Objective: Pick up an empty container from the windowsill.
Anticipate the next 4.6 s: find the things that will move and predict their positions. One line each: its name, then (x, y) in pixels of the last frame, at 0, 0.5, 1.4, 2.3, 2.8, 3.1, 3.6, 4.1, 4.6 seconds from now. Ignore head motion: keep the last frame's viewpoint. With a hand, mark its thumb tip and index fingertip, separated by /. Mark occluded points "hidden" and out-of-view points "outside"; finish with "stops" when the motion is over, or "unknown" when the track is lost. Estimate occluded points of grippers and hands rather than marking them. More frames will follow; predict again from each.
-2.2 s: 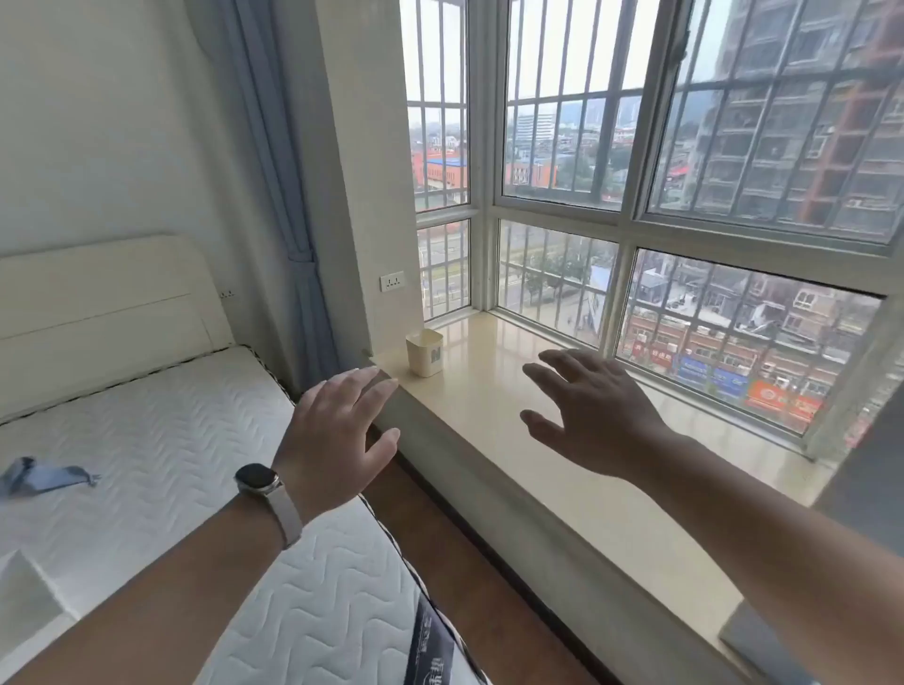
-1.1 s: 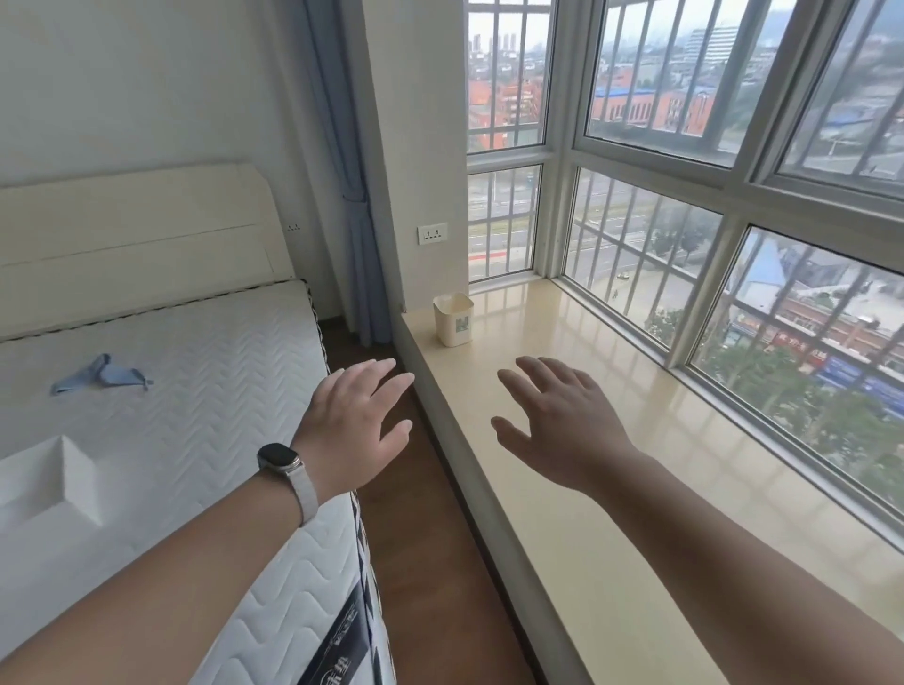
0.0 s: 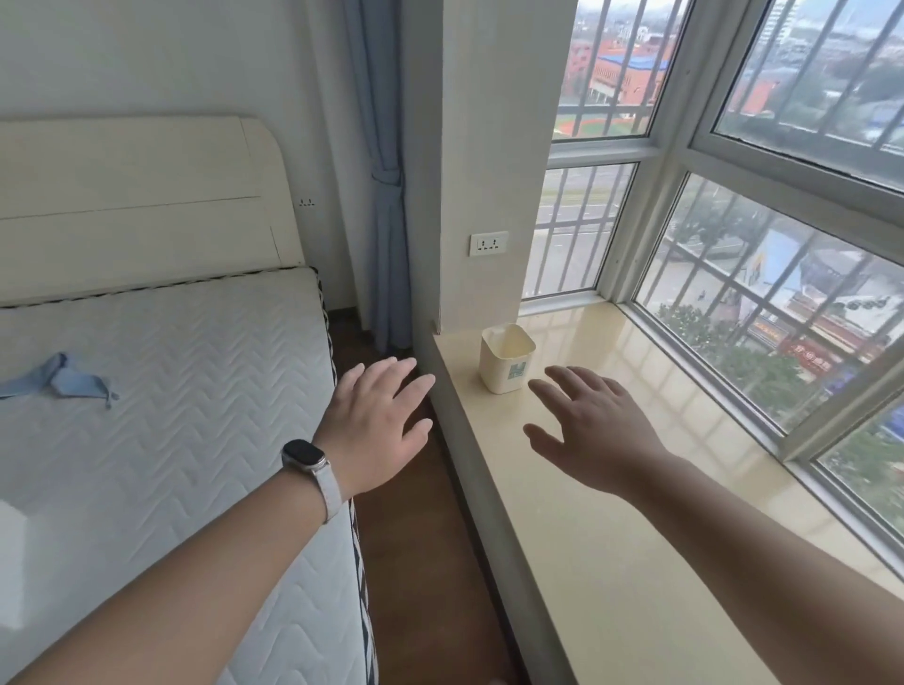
cream square plastic container: (506, 359) (506, 359) (506, 359) (506, 359) (506, 359) (507, 359) (523, 339) (558, 316) (611, 364)
left hand: (423, 422)/(421, 384) (425, 335)/(423, 314) (508, 267)/(511, 254) (503, 291)/(511, 293) (500, 324)/(501, 331) (499, 329)/(500, 337) (515, 306)/(519, 312) (553, 281)/(561, 286) (605, 312)/(620, 323)
right hand: (532, 431)/(542, 393) (493, 340)/(499, 324) (546, 287)/(556, 285) (541, 312)/(562, 317) (524, 356)/(532, 366) (521, 349)/(527, 359) (532, 334)/(541, 333) (559, 306)/(578, 311) (612, 361)/(637, 367)

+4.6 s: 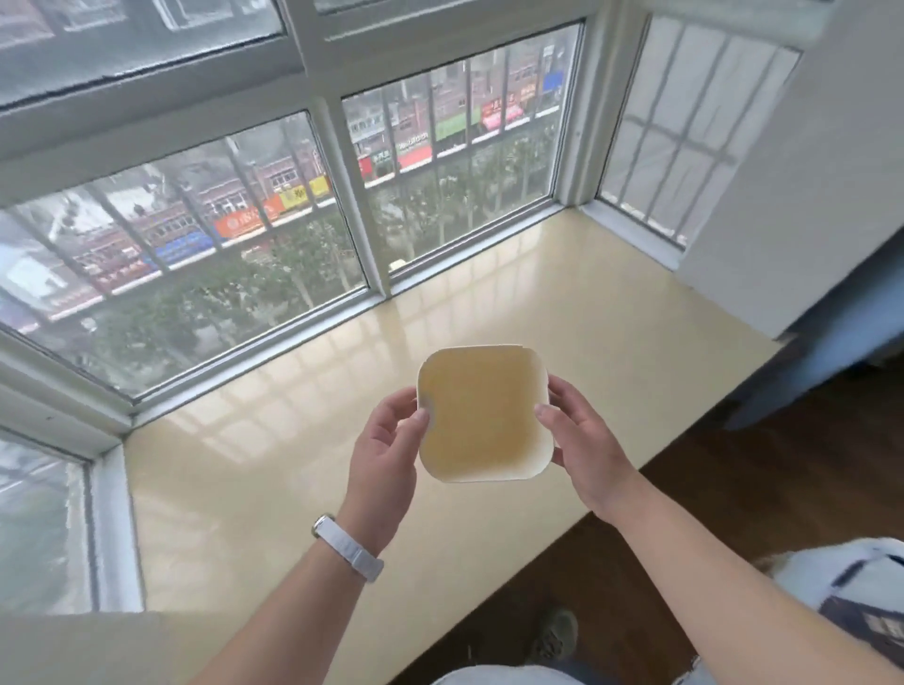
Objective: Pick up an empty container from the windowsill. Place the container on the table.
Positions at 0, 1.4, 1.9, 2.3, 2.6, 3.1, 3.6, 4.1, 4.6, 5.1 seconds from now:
cream square plastic container: (484, 412) outside outside outside outside outside outside outside outside outside
left hand: (425, 414)/(429, 395) outside outside outside outside outside outside outside outside outside
right hand: (538, 405)/(525, 374) outside outside outside outside outside outside outside outside outside

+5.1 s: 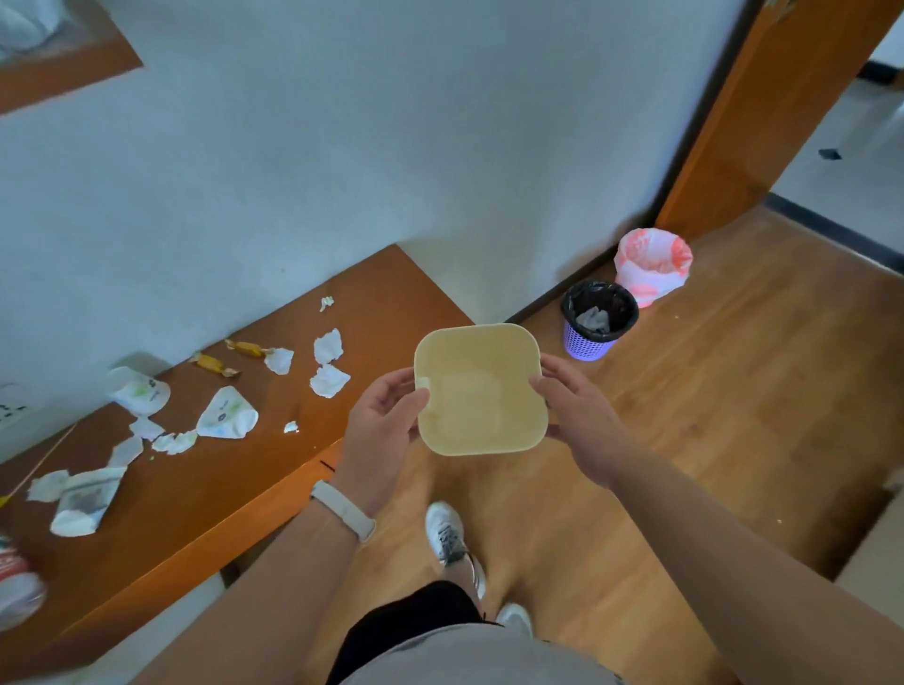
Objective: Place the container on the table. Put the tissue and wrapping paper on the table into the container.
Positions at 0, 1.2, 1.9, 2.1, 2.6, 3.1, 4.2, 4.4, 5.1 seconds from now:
cream square plastic container: (480, 388) (377, 257) (367, 255) stops
white tissue piece: (329, 381) (329, 381) (329, 381) (329, 381) (329, 381) (329, 381) (338, 393) (337, 375) (364, 235)
left hand: (422, 392)/(425, 373) (338, 251)/(335, 247) (333, 245)/(335, 245) (331, 242)/(329, 241) (320, 273)/(301, 269) (290, 369)/(272, 361) (290, 440)/(292, 428) (292, 413)/(290, 405) (341, 237)/(340, 230)
right hand: (531, 376)/(521, 356) (396, 223)/(389, 222) (387, 222)/(384, 221) (384, 215)/(378, 214) (357, 227)/(344, 224) (331, 321)/(316, 316) (334, 385)/(326, 388) (332, 370)/(323, 369) (364, 225)/(358, 228)

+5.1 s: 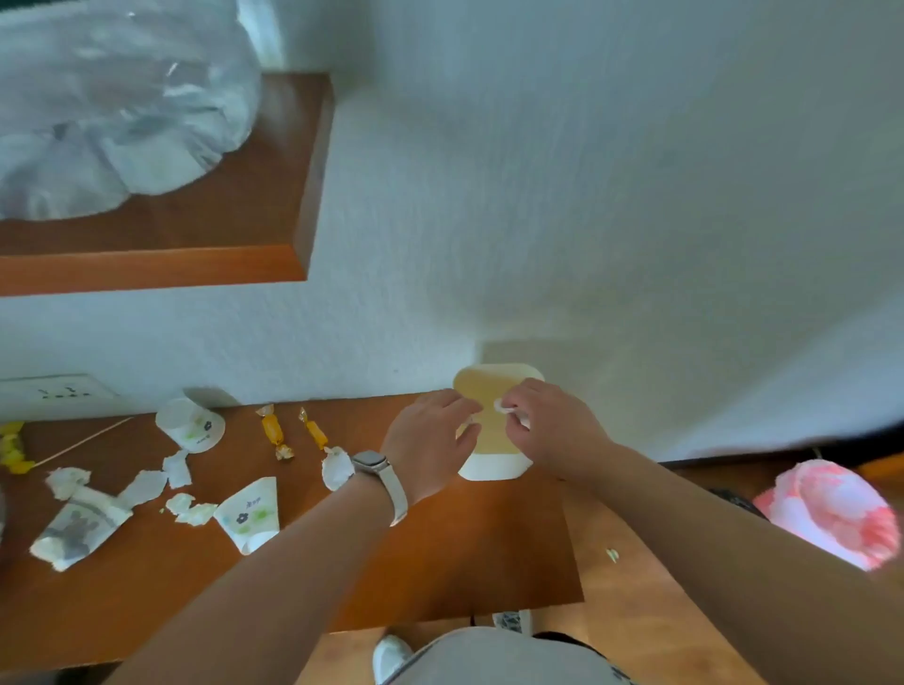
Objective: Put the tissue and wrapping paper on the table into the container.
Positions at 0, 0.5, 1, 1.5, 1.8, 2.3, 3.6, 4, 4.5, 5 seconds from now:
white tissue piece: (394, 485) (394, 485) (394, 485) (391, 492) (397, 493) (400, 504) (519, 408) hidden hidden hidden
flattened flower-print paper cup: (250, 516) (250, 516) (250, 516) (250, 516) (252, 514) (274, 517) (487, 402) (486, 429) stops
left hand: (475, 421)/(479, 404) (462, 432)/(459, 412) (346, 506)/(330, 470) (243, 531)/(218, 519) (249, 509)/(222, 517) (265, 517)/(244, 508) (488, 385)/(468, 370) (459, 405)/(450, 383) (306, 490)/(300, 454) (192, 530)/(188, 499)
right hand: (511, 414)/(502, 407) (507, 416)/(509, 411) (403, 478)/(390, 453) (374, 507)/(368, 475) (374, 512)/(374, 474) (386, 506)/(381, 502) (522, 406)/(518, 404) (497, 408)/(501, 404) (371, 461)/(371, 440) (332, 492)/(321, 465)

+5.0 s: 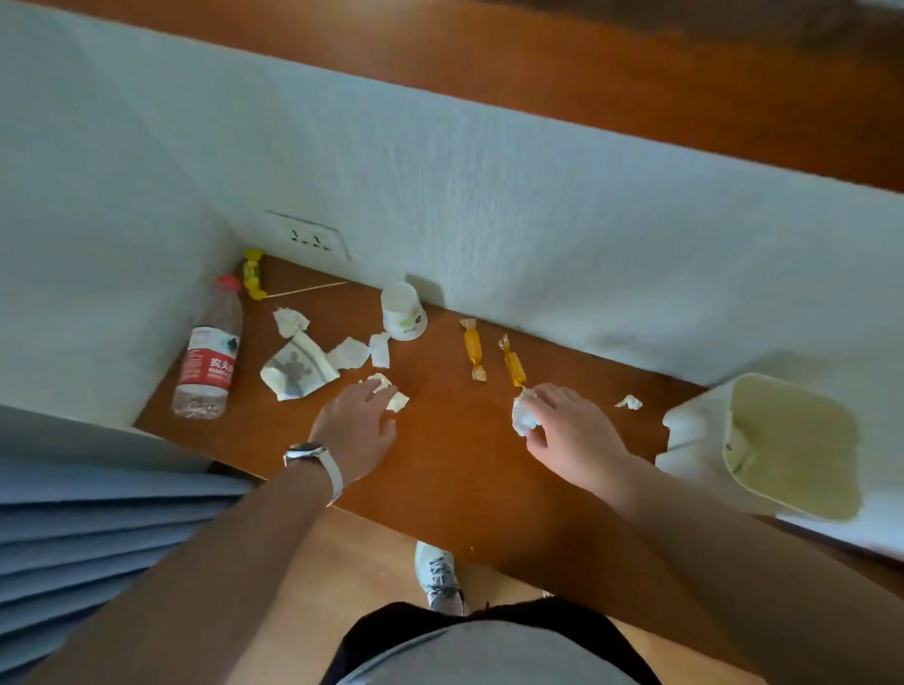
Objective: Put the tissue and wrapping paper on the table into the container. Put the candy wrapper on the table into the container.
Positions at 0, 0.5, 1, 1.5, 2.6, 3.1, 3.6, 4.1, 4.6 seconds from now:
crumpled white tissue: (524, 414) (519, 420) (534, 441) (613, 422) hidden hidden hidden hidden hidden
twisted white tissue scrap: (390, 394) (392, 404) (414, 411) (512, 394) hidden hidden hidden hidden hidden
small white tissue scrap: (629, 403) (629, 403) (629, 403) (629, 403) (629, 403) (629, 403) (629, 403) (629, 403) (591, 445)
slim orange candy wrapper: (514, 364) (514, 364) (514, 364) (514, 364) (514, 364) (514, 364) (514, 364) (514, 364) (526, 416)
left hand: (394, 417)/(393, 385) (391, 422)/(394, 405) (408, 417)/(408, 407) (509, 401)/(509, 393) (805, 463)/(798, 433) (651, 435)/(655, 408) (515, 412)/(531, 383) (500, 383)/(544, 361) (510, 407)/(534, 404)
right hand: (530, 439)/(525, 406) (521, 440)/(516, 427) (538, 444)/(534, 441) (628, 428)/(620, 429) (844, 477)/(838, 480) (748, 441)/(732, 428) (603, 433)/(608, 407) (613, 414)/(620, 389) (608, 455)/(597, 448)

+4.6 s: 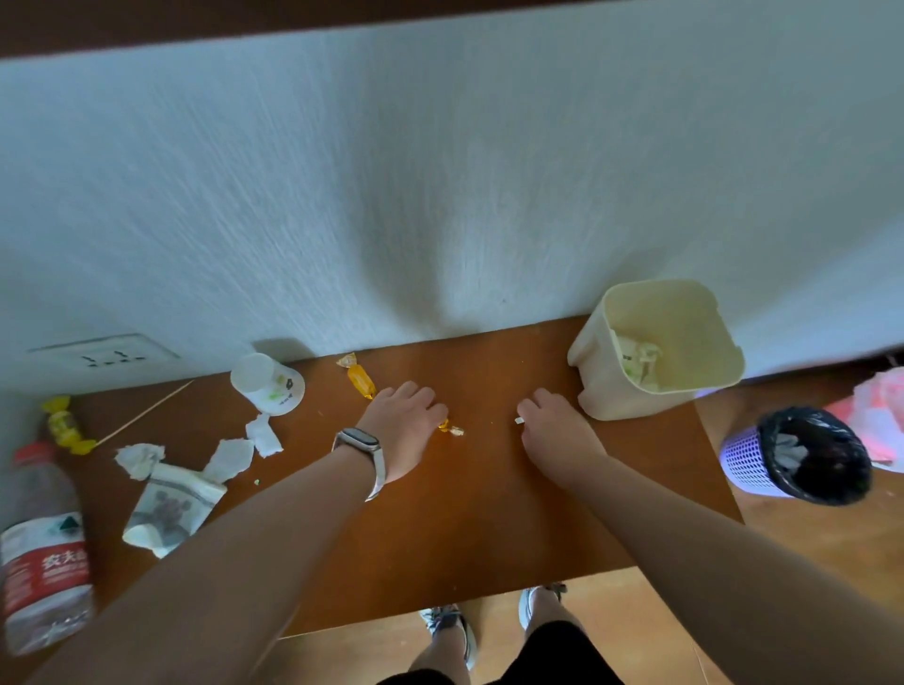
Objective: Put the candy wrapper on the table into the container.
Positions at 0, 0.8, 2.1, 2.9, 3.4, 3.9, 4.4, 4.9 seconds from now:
slim orange candy wrapper: (445, 425) (606, 343) hidden hidden hidden hidden hidden (634, 375)
orange candy wrapper: (360, 379) (360, 379) (360, 379) (360, 379) (355, 381) (372, 396) (510, 346) (689, 337)
small white tissue strip: (263, 435) (263, 435) (263, 435) (263, 435) (284, 450) (295, 453) (450, 377) hidden
left hand: (424, 425)/(446, 411) (613, 351)/(610, 335) (417, 434)/(405, 390) (252, 465)/(252, 431) (273, 456)/(283, 438) (282, 457)/(291, 448) (441, 382)/(451, 378) (653, 335)/(657, 327)
right hand: (536, 422)/(524, 420) (677, 359)/(671, 350) (483, 413)/(466, 367) (351, 424)/(351, 383) (363, 412)/(361, 397) (379, 420)/(375, 397) (526, 372)/(522, 358) (705, 358)/(702, 349)

